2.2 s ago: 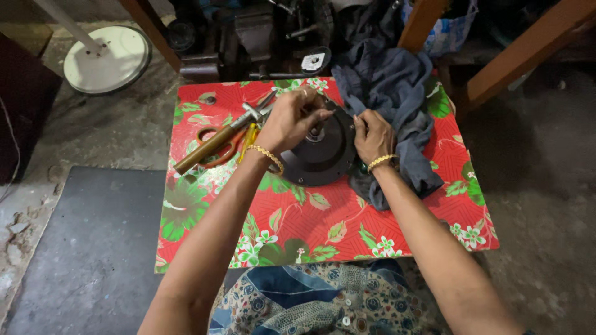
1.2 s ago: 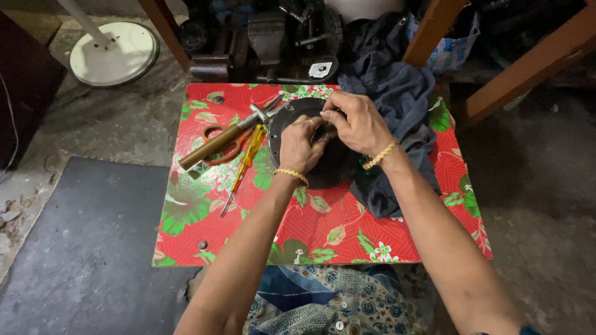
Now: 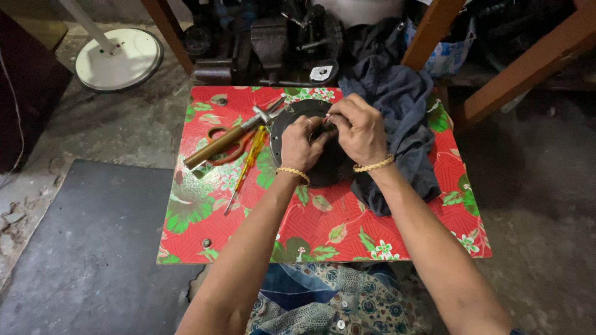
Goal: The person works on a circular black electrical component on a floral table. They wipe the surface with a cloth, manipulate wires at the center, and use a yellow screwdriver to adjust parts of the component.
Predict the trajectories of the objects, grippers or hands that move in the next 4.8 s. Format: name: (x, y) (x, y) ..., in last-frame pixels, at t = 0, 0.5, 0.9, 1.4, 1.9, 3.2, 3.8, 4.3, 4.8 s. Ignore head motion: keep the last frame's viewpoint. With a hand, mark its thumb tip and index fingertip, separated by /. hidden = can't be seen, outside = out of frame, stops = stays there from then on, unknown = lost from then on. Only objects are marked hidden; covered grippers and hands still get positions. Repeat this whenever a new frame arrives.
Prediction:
right hand: (333, 115)/(333, 111) (344, 104)/(342, 109) (326, 120)/(327, 111) (331, 118)/(337, 115) (335, 112)/(341, 110) (328, 124)/(329, 122) (332, 116)/(341, 117) (329, 133)/(334, 104) (321, 129)/(325, 119)

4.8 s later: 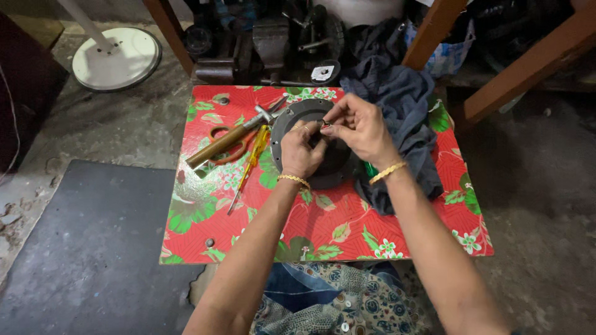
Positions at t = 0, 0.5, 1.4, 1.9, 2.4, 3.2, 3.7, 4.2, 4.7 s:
thin electrical wire bundle: (325, 125) (323, 122) (343, 112) (344, 114) (341, 113) (343, 113) (349, 112) (351, 113) (352, 117)
left hand: (328, 138)/(324, 128) (326, 135)/(319, 128) (339, 123)/(337, 111) (340, 119)/(337, 114) (327, 117)/(322, 116) (334, 118)/(333, 112) (346, 104)/(340, 104) (349, 108)/(340, 107) (351, 116)/(340, 121)
right hand: (328, 128)/(331, 119) (323, 127)/(329, 122) (353, 104)/(352, 102) (357, 115)/(353, 113) (356, 114)/(353, 110) (352, 115)/(354, 112) (353, 119)/(356, 120) stops

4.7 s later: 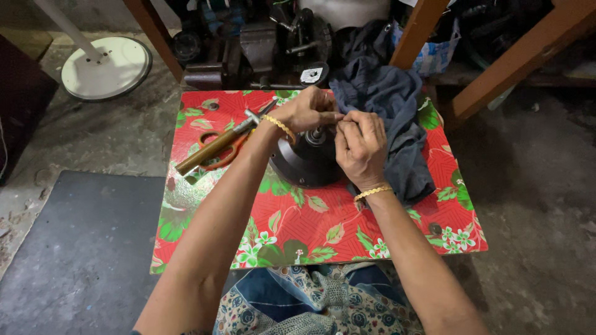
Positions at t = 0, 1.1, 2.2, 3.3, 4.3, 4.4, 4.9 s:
left hand: (339, 117)/(328, 123) (325, 110)/(328, 117) (329, 106)/(330, 109) (327, 110)/(329, 112) stops
right hand: (340, 124)/(341, 125) (337, 115)/(341, 114) (332, 117)/(342, 108) (334, 113)/(340, 117) (337, 110)/(343, 117) (338, 109)/(342, 119) (338, 111)/(336, 125)

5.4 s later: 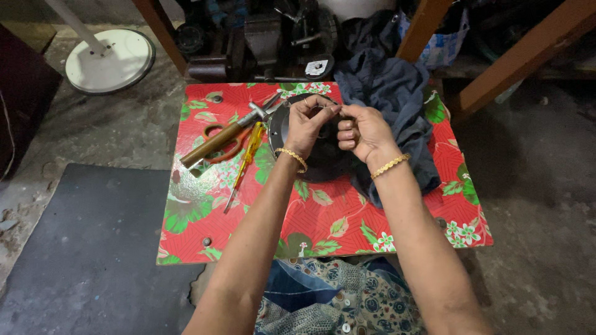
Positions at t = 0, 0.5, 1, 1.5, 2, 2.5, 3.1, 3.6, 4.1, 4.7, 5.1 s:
right hand: (343, 107)/(345, 114) (345, 101)/(346, 110) (343, 113)/(347, 106) (344, 110)/(347, 108) (344, 106)/(350, 112) (346, 106)/(342, 113) (343, 111)/(346, 109) (344, 106)/(352, 111) (353, 101)/(347, 112) (344, 112)/(347, 106) (344, 112)/(346, 107)

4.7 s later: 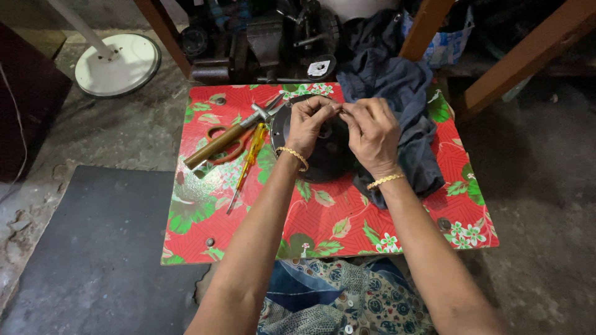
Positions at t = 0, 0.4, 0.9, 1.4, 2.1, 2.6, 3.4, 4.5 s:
right hand: (345, 112)/(347, 107) (345, 113)/(347, 108) (346, 107)/(348, 117) (358, 109)/(358, 105) (343, 113)/(346, 112) (347, 106)/(349, 116) (363, 106)/(365, 123) (355, 119)/(365, 126)

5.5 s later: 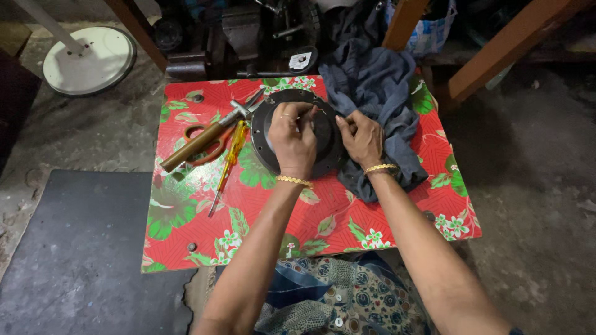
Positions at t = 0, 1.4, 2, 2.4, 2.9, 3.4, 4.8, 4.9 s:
thin electrical wire bundle: (317, 108) (312, 109) (314, 108) (314, 108) (311, 111) stops
left hand: (310, 111)/(308, 109) (301, 120)/(298, 116) (307, 116)/(305, 109) (301, 110)/(298, 113) (314, 126)/(306, 117) (301, 130)/(298, 118) (308, 133)/(303, 119) (305, 133)/(302, 119)
right hand: (337, 117)/(348, 125) (337, 117)/(348, 125) (336, 118)/(348, 126) (336, 118)/(347, 125) (335, 118)/(347, 125) (296, 122)/(306, 96) (309, 117)/(309, 108) (307, 126)/(309, 103)

